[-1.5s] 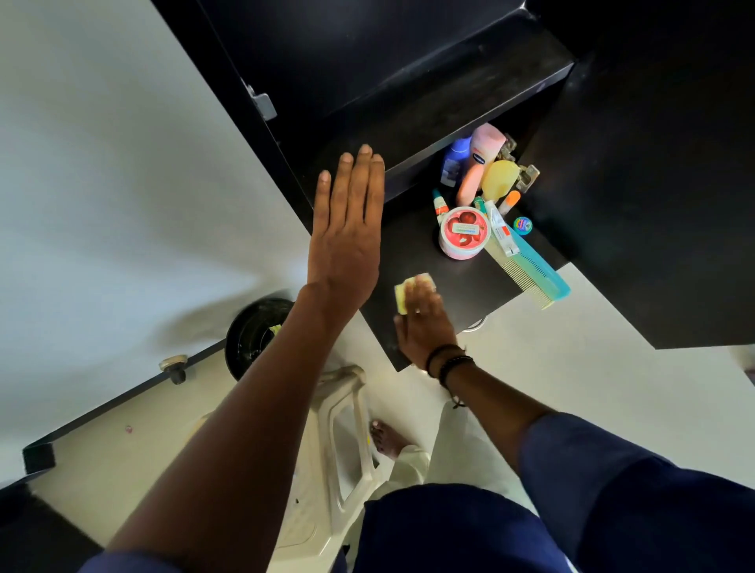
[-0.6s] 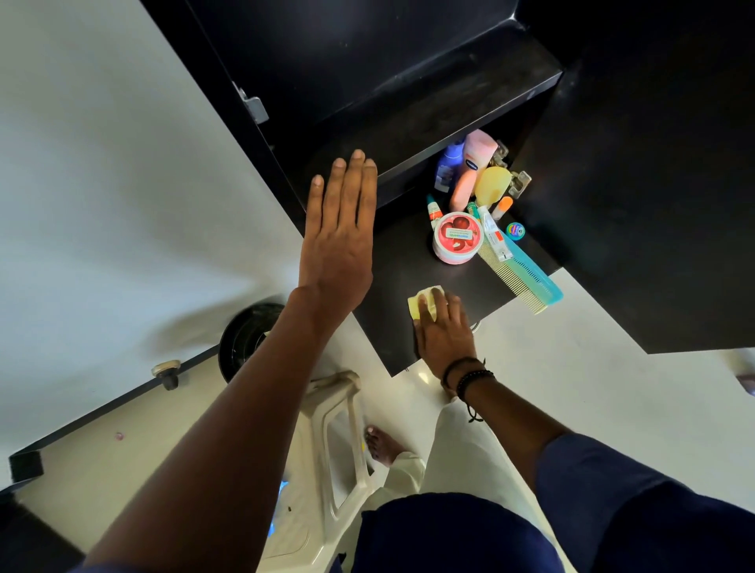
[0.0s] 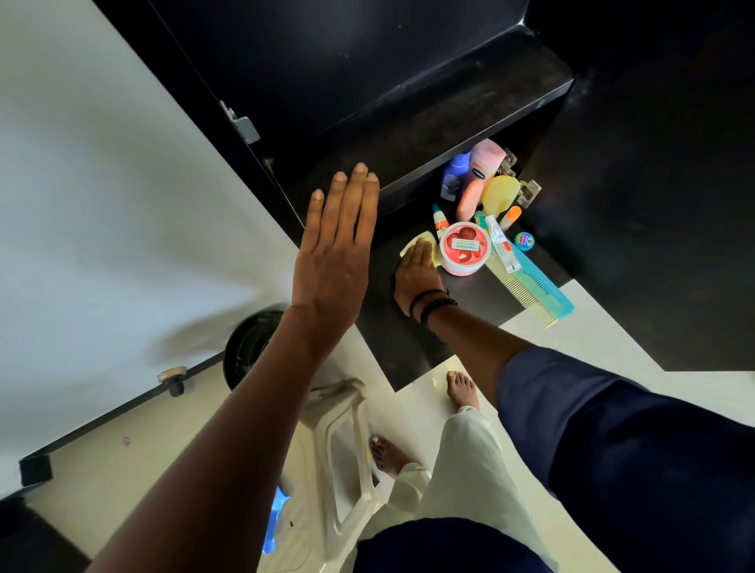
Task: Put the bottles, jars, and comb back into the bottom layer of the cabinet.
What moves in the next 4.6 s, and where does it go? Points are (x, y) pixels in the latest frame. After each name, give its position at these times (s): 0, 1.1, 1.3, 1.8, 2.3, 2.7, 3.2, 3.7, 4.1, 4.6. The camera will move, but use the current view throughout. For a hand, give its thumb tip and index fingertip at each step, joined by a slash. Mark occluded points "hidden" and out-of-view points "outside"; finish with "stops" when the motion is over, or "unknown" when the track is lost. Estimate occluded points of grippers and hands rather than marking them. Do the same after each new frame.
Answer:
yellow wet wipe: (420, 247) (366, 272) (401, 287) (403, 312) (425, 269) (369, 326) (448, 294) (372, 239) (394, 330) (392, 349)
left hand: (346, 235)/(364, 173) (346, 244)/(365, 174) (344, 240)/(366, 173) (346, 238)/(366, 173) (348, 243)/(365, 175) (348, 240)/(366, 174) (344, 241)/(365, 173) (350, 244)/(365, 176) (350, 246)/(364, 178) (336, 390)/(316, 324)
right hand: (403, 270)/(415, 245) (363, 306)/(352, 282) (409, 314)/(400, 290) (414, 348)/(413, 331) (439, 292)/(434, 271) (388, 361)/(376, 337) (448, 324)/(452, 302) (369, 270)/(373, 237) (419, 357)/(398, 347) (377, 371)/(374, 369)

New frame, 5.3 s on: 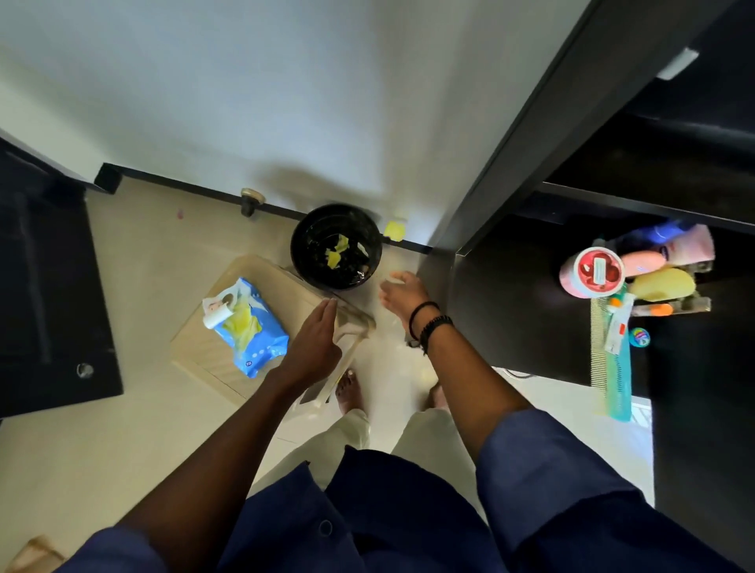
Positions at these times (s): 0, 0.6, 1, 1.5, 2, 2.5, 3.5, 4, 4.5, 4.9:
yellow wet wipe: (395, 230) (403, 263) (403, 263) (403, 263) (405, 265) (353, 231) (349, 248) stops
left hand: (325, 345)/(330, 296) (397, 361)/(405, 310) (347, 337)/(350, 290) (352, 286)/(358, 254) (354, 256)/(373, 238) (329, 264)/(340, 227) (427, 311)/(446, 271) (587, 301)/(592, 271) (685, 271)/(672, 253) (641, 253)/(643, 239)
right hand: (380, 285)/(387, 279) (430, 342)/(441, 325) (383, 308)/(392, 284) (386, 280)/(395, 268) (397, 271)/(398, 272) (352, 245)/(348, 239) (484, 313)/(502, 291) (656, 285)/(675, 266) (700, 260)/(701, 252) (700, 252)/(688, 247)

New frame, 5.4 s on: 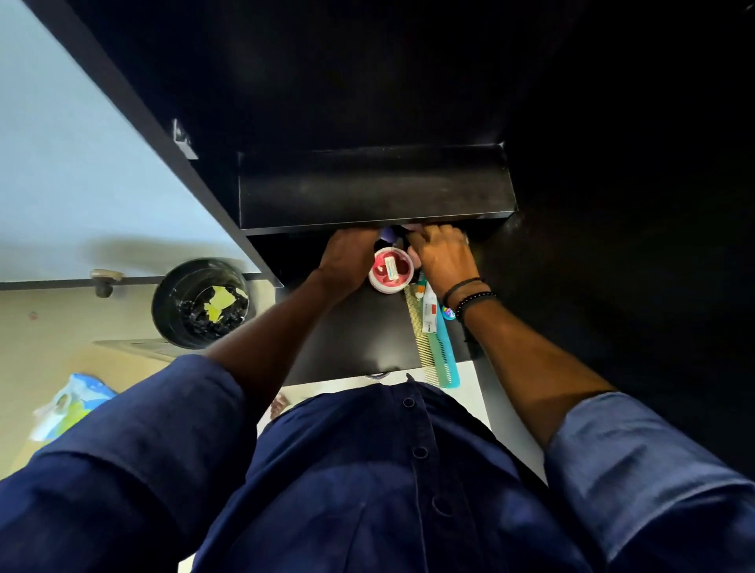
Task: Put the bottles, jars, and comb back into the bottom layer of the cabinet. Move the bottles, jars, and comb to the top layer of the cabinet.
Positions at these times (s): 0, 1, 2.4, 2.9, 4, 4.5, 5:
blue lotion bottle: (387, 235) hidden (290, 243) (290, 243) (290, 243) hidden hidden
pink Vaseline lotion bottle: (413, 228) (313, 246) (312, 245) (312, 245) (312, 245) (315, 248) (325, 250)
round jar with red lid: (390, 269) (390, 269) (390, 269) (383, 270) (343, 305) stops
left hand: (380, 245)/(384, 242) (297, 248)/(299, 240) (313, 294)/(310, 238) (322, 328)/(330, 274) (315, 302)/(302, 253) (300, 249)/(302, 238) (306, 270)/(312, 245)
right hand: (424, 260)/(418, 246) (311, 234)/(315, 215) (356, 266)/(350, 233) (387, 294)/(386, 245) (337, 256)/(352, 231) (313, 239)/(319, 230) (320, 262)/(325, 247)

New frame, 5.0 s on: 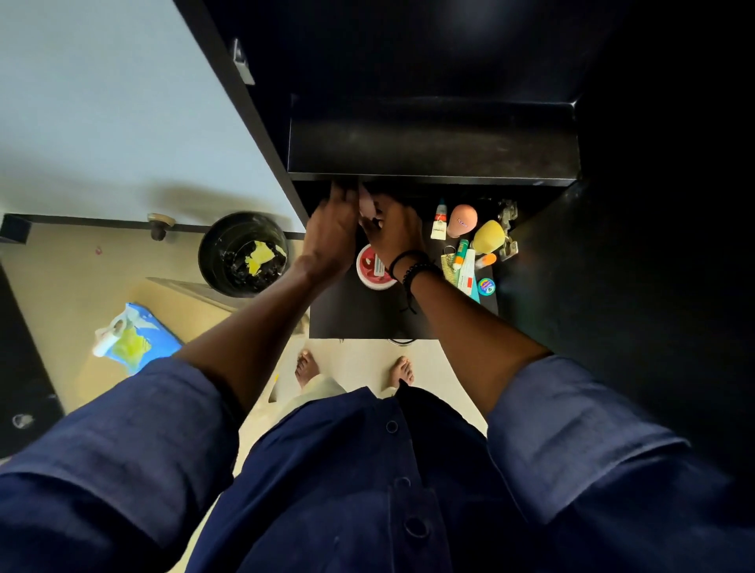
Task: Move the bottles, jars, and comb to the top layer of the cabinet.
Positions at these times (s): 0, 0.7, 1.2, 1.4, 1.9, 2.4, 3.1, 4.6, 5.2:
blue lotion bottle: hidden (352, 220) (256, 157) hidden hidden hidden hidden hidden hidden
pink Vaseline lotion bottle: (367, 204) (371, 222) (257, 117) hidden hidden hidden hidden hidden hidden
left hand: (347, 224)/(355, 199) (354, 230)/(350, 188) (212, 45)/outside unknown
right hand: (361, 218)/(367, 204) (378, 232)/(383, 192) unknown

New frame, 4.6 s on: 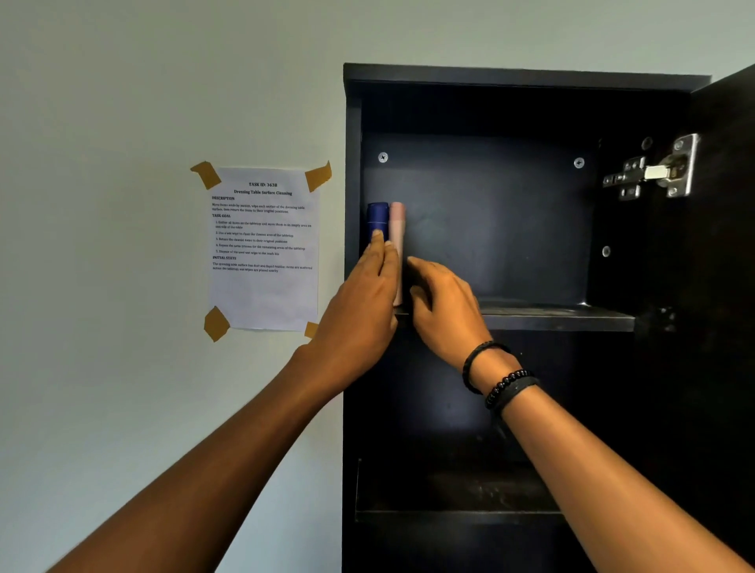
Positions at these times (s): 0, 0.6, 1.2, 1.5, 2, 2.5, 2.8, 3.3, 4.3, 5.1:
left hand: (385, 299)/(395, 233) (378, 471)/(380, 408) outside outside outside outside outside outside outside outside
right hand: (417, 291)/(407, 257) (426, 488)/(416, 416) outside outside outside outside outside outside outside outside

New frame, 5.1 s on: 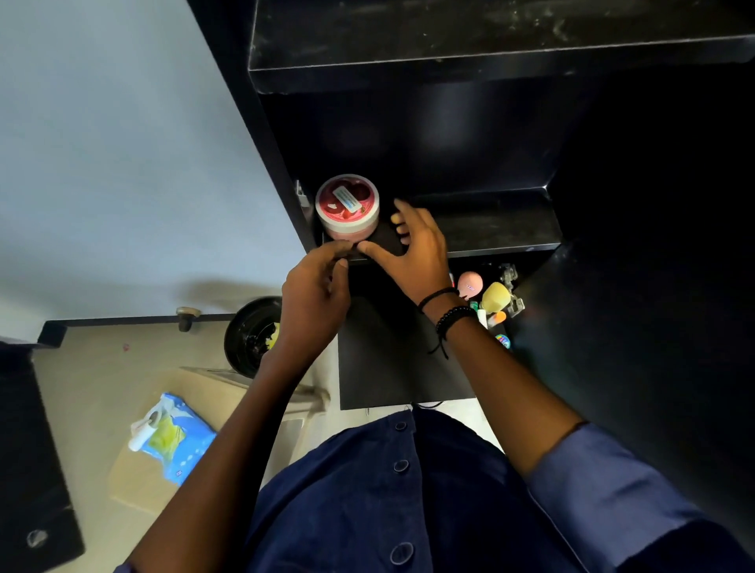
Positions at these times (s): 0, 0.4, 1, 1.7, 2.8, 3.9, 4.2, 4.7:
peach-pink tube: (470, 285) (470, 285) (477, 288) (469, 294) (416, 209) (398, 188) stops
yellow tube with white cap: (495, 298) (495, 298) (489, 298) (490, 290) (442, 203) (419, 184) stops
left hand: (344, 262)/(352, 244) (409, 298)/(423, 281) (469, 302)/(479, 271) (468, 293)/(468, 279) (410, 195)/(406, 184) (393, 185)/(385, 180) (393, 200)/(378, 182) (427, 258)/(424, 224)
right hand: (370, 242)/(396, 206) (468, 281)/(473, 283) (494, 310)/(494, 283) (499, 287)/(495, 291) (441, 201)/(455, 199) (416, 223)/(423, 191) (419, 227)/(433, 196) (451, 264)/(459, 255)

